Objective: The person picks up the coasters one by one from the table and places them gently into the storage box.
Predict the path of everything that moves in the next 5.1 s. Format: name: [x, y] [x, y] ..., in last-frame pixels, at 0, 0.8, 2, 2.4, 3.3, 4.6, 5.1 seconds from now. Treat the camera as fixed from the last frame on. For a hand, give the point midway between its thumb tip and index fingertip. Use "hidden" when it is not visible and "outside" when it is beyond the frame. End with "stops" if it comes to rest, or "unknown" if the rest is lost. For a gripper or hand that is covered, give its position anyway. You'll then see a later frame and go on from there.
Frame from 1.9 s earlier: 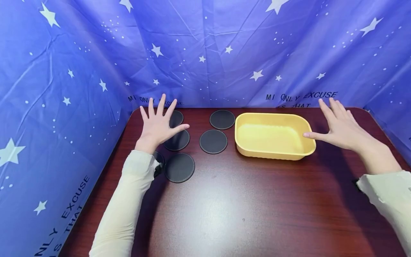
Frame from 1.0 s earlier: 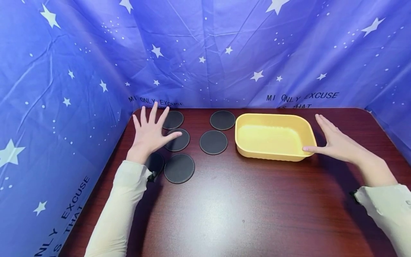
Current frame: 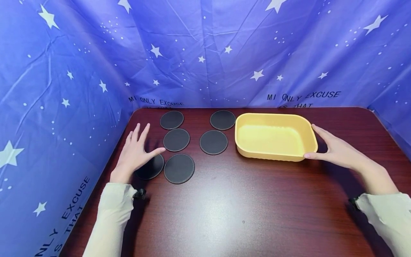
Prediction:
round black coaster: [150, 166] [150, 166] [150, 165] [150, 165] [149, 164] [147, 161] [152, 155]
left hand: [158, 136] [144, 155] [146, 167] [146, 166] [141, 166] [136, 162] [140, 156]

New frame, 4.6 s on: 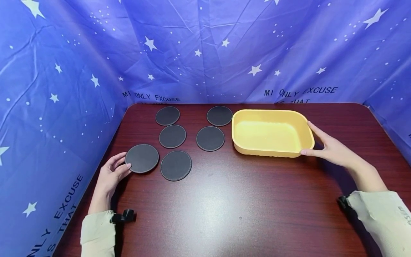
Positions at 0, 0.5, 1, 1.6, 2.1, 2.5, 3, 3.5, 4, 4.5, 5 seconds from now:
round black coaster: [142, 158] [147, 152] [158, 147] [173, 141] [186, 136] [197, 132] [211, 127] [225, 127] [239, 127] [254, 130] [266, 132]
left hand: [130, 160] [135, 154] [147, 148] [161, 140] [174, 134] [185, 130] [199, 124] [213, 123] [227, 122] [243, 124] [255, 125]

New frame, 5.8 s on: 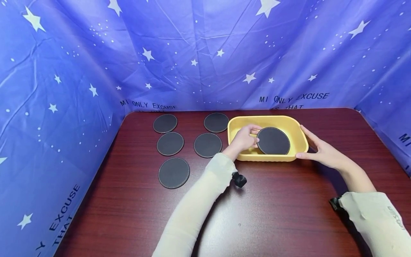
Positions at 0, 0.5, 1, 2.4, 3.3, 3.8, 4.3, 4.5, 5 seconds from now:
left hand: [264, 135] [267, 137] [267, 137] [263, 131] [247, 137] [222, 141] [197, 146] [190, 147] [177, 153]

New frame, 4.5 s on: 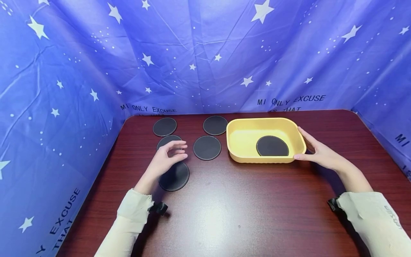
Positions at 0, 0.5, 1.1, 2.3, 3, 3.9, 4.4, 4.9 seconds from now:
round black coaster: [174, 176] [174, 176] [174, 176] [174, 175] [178, 169] [180, 164] [185, 160] [190, 157]
left hand: [189, 149] [176, 156] [167, 163] [172, 176] [173, 171] [171, 162] [175, 159] [180, 155]

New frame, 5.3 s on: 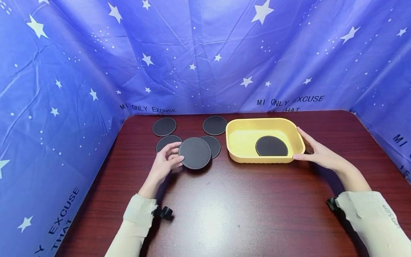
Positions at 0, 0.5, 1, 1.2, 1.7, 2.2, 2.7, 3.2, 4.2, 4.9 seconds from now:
round black coaster: [195, 153] [202, 148] [211, 144] [213, 142] [222, 139] [230, 137] [242, 136] [254, 137] [267, 143] [269, 146]
left hand: [184, 151] [192, 145] [200, 140] [203, 139] [211, 136] [219, 134] [230, 133] [242, 132] [260, 136] [261, 139]

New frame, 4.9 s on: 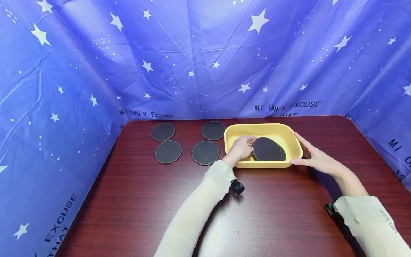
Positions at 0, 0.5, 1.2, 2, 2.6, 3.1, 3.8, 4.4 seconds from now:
left hand: [258, 144] [259, 143] [264, 141] [257, 132] [239, 129] [221, 129] [194, 130] [174, 134]

